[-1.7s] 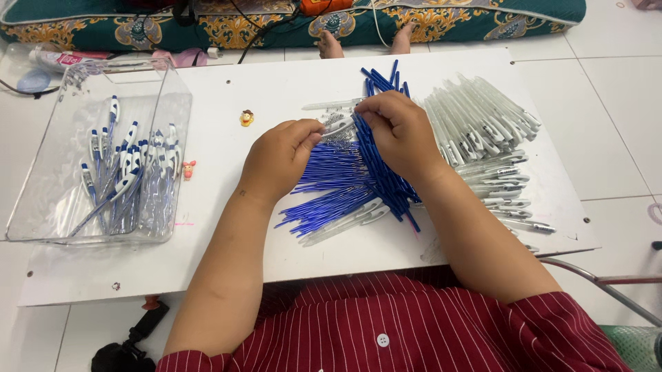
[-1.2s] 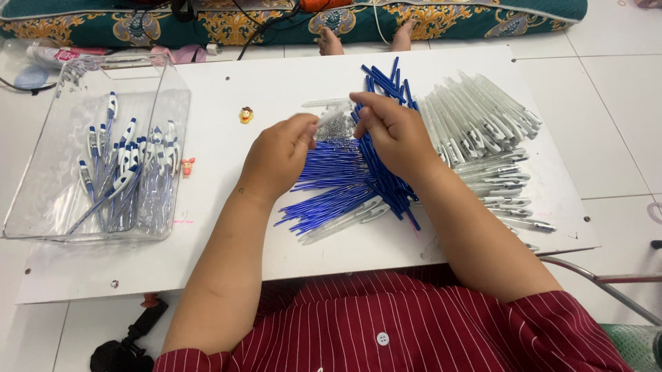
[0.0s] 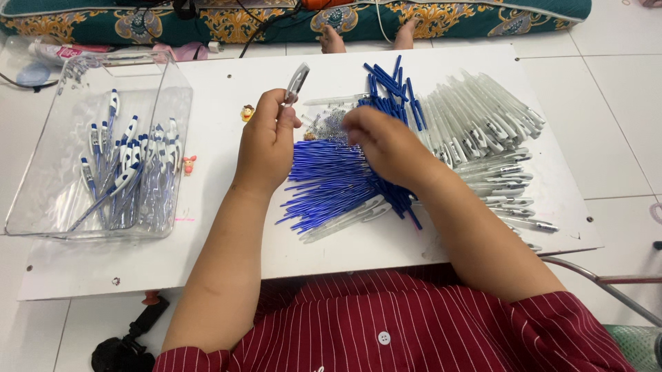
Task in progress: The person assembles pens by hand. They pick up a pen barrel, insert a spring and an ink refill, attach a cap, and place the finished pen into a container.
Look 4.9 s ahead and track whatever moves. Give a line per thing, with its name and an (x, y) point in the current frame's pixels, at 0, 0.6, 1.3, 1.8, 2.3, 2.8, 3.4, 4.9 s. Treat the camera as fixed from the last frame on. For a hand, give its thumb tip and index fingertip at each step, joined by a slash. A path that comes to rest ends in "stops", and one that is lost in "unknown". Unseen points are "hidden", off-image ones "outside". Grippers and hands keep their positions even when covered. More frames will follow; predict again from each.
clear pen barrel with white clip: (289, 100) (322, 129) (325, 130) (314, 127) (318, 131) (323, 131) (324, 133) hidden
thin blue ink refill: hidden (408, 77) (372, 102) hidden hidden hidden hidden hidden
dark blue pen plunger cap: hidden hidden hidden hidden (375, 96) (377, 99) (363, 113) hidden
left hand: (285, 107)/(294, 101) (320, 133)/(334, 128) (322, 134)/(336, 130) (312, 130)/(320, 125) (318, 133)/(326, 130) (320, 134)/(332, 131) (323, 138)/(335, 133) (153, 158)/(145, 140)
right hand: (352, 133)/(343, 129) (393, 88)/(399, 80) (358, 111)/(357, 103) (369, 147)/(376, 141) (378, 98)/(377, 97) (393, 85)/(387, 87) (365, 112)/(360, 112) (438, 164)/(446, 153)

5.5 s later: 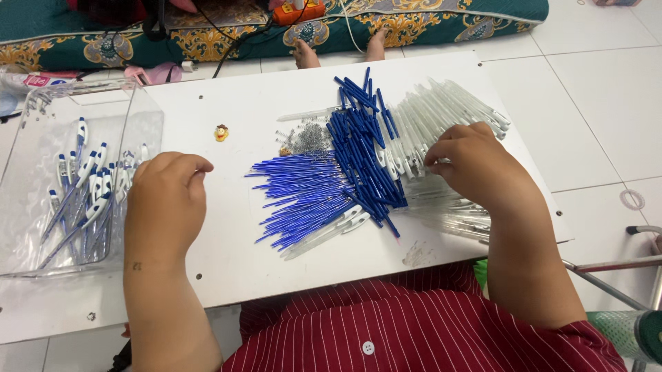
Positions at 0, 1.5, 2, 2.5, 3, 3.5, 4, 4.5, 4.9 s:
clear pen barrel with white clip: hidden (301, 133) (298, 140) (284, 132) (290, 135) (256, 132) (283, 118) (293, 145) (290, 147)
left hand: (191, 177)/(208, 171) (295, 146)/(297, 137) (295, 153)/(302, 142) (296, 144)/(299, 151) (298, 143)/(303, 154) (257, 122)/(266, 123) (269, 137)/(247, 96) (300, 146)/(305, 140) (299, 146)/(302, 141)
right hand: (436, 165)/(428, 170) (324, 153)/(320, 144) (318, 149)/(315, 144) (320, 153)/(314, 141) (318, 144)/(316, 140) (302, 152)/(298, 148) (318, 137)/(316, 137) (337, 120)/(335, 120) (330, 136)/(321, 129)

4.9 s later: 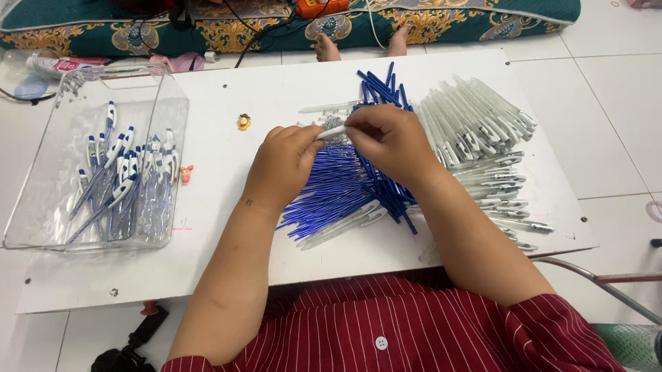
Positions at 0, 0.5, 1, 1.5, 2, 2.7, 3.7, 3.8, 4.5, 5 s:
clear pen barrel with white clip: (313, 137) (293, 122) (285, 115) (317, 140) (313, 135) (313, 138) (323, 151) stops
thin blue ink refill: hidden hidden (353, 139) (399, 89) hidden hidden hidden hidden hidden hidden
left hand: (322, 137)/(326, 133) (297, 120)/(302, 123) (286, 114)/(297, 115) (327, 141)/(332, 141) (322, 133)/(325, 136) (322, 134)/(326, 136) (332, 157)/(338, 149) (333, 158)/(340, 150) (335, 157)/(343, 156) (335, 157)/(345, 160)
right hand: (354, 128)/(345, 121) (329, 180)/(323, 174) (350, 130)/(343, 131) (385, 102)/(390, 97) (361, 144)/(359, 140) (361, 141)/(362, 137) (374, 100)/(365, 100) (372, 102)/(363, 102) (366, 117)/(354, 115) (358, 111)/(356, 135)

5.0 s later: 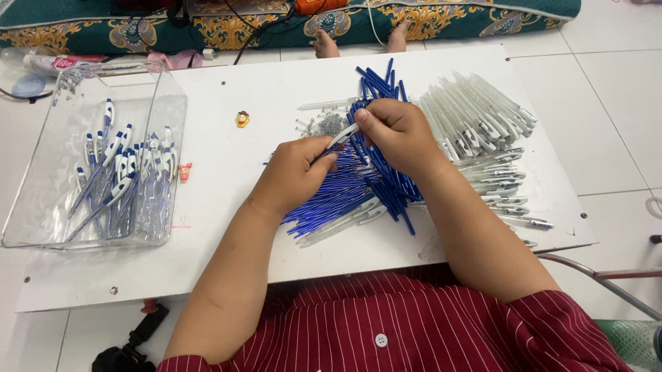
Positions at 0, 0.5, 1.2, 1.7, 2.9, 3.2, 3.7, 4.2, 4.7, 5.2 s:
clear pen barrel with white clip: (327, 150) (331, 150) (145, 141) hidden hidden hidden hidden hidden hidden hidden
clear pen barrel with white clip: hidden hidden hidden hidden (332, 152) (296, 130) (309, 130) (315, 133) (312, 134) (305, 135)
left hand: (335, 155)/(344, 157) (335, 156)/(347, 159) (153, 123)/(161, 133) (140, 150)/(136, 139) (321, 151)/(332, 155) (294, 135)/(298, 135) (310, 126)/(318, 122) (319, 134)/(327, 128) (320, 137)/(324, 129) (311, 134)/(310, 128)
right hand: (357, 107)/(355, 132) (359, 106)/(365, 142) (444, 55)/(432, 82) (401, 156)/(425, 164) (350, 146)/(344, 153) (348, 158)/(353, 163) (353, 120)/(345, 118) (367, 104)/(360, 103) (356, 109)/(357, 106) (356, 147)/(356, 140)

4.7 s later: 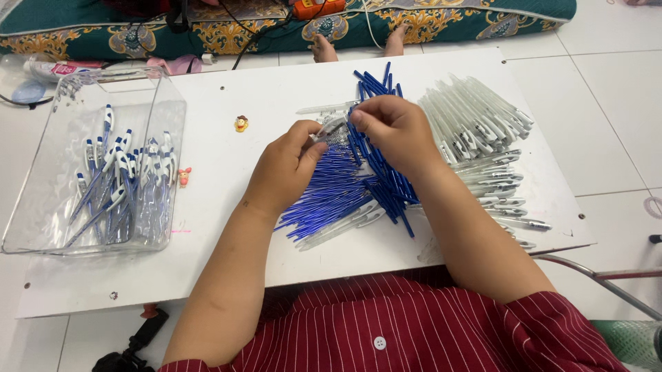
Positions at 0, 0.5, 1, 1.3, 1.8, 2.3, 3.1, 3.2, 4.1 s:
clear pen barrel with white clip: (313, 138) (306, 139) (306, 138) (288, 122) (272, 112) (274, 113) (291, 122) (306, 132) (310, 139)
thin blue ink refill: hidden hidden hidden (330, 146) (324, 136) (326, 142) (358, 120) (384, 94) hidden
left hand: (321, 141)/(325, 133) (312, 138)/(311, 133) (313, 139)/(311, 134) (289, 125)/(292, 123) (270, 116)/(280, 115) (272, 116)/(282, 117) (294, 126)/(298, 125) (312, 136)/(313, 134) (314, 139)/(316, 138)
right hand: (356, 113)/(357, 110) (356, 151)/(357, 144) (337, 173)/(331, 169) (354, 144)/(345, 145) (360, 137)/(349, 135) (359, 139)/(349, 139) (353, 135)/(353, 128) (362, 117)/(363, 108) (358, 151)/(359, 147)

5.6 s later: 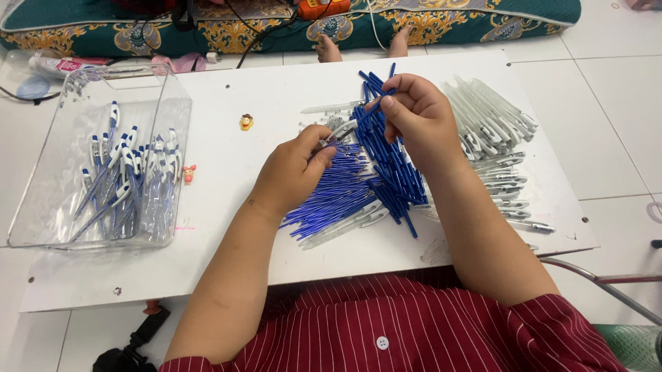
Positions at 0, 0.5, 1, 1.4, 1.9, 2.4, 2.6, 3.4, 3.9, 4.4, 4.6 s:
clear pen barrel with white clip: (324, 144) (323, 143) (321, 142) (322, 143) (129, 132) (154, 130) (164, 130) stops
dark blue pen plunger cap: (376, 106) (365, 117) (357, 121) hidden hidden hidden hidden hidden hidden hidden hidden
dark blue pen plunger cap: hidden hidden hidden hidden hidden hidden hidden (399, 128) (327, 143) hidden hidden
left hand: (329, 147)/(336, 143) (326, 148)/(332, 146) (324, 148)/(330, 143) (326, 149)/(330, 145) (132, 140)/(119, 121) (189, 121)/(180, 106) (264, 120)/(260, 110) (302, 137)/(302, 125) (318, 145)/(325, 141) (302, 149)/(304, 143) (301, 150)/(303, 142)
right hand: (384, 101)/(384, 87) (376, 110)/(368, 107) (366, 116)/(358, 111) (366, 122)/(359, 124) (412, 100)/(411, 101) (395, 136)/(407, 140) (404, 140)/(409, 136) (392, 130)/(394, 129) (365, 137)/(360, 128) (421, 147)/(428, 142) (427, 148)/(432, 144)

